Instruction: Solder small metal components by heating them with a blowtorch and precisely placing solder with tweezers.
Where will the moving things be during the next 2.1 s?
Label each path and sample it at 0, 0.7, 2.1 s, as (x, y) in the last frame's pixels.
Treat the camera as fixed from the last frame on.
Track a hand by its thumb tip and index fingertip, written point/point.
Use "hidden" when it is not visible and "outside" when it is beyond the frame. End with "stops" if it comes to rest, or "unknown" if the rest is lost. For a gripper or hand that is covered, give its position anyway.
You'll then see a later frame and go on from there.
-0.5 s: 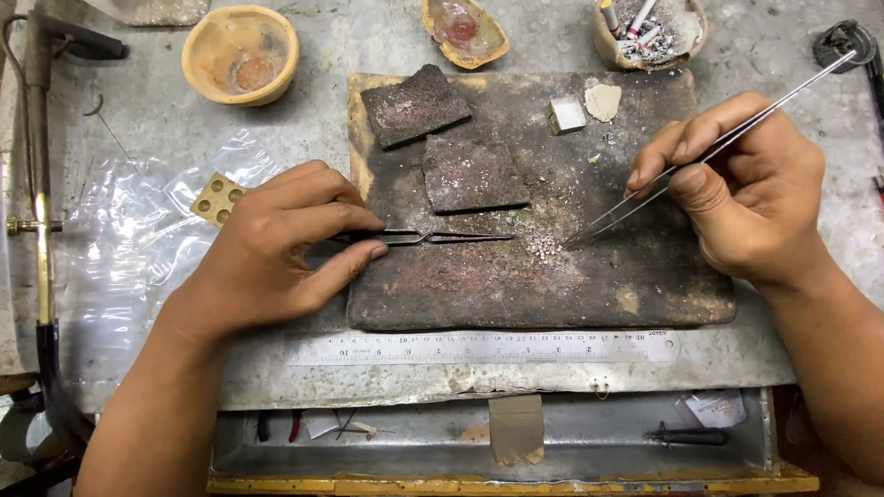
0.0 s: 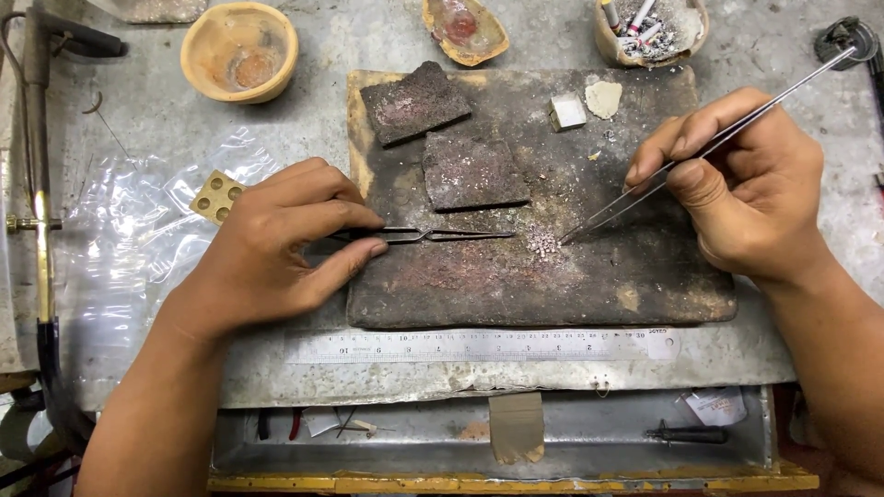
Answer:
long steel tweezers: (710, 146) (697, 141) (663, 159)
right hand: (674, 166)/(689, 148) (669, 157)/(689, 134) (631, 171)/(663, 148)

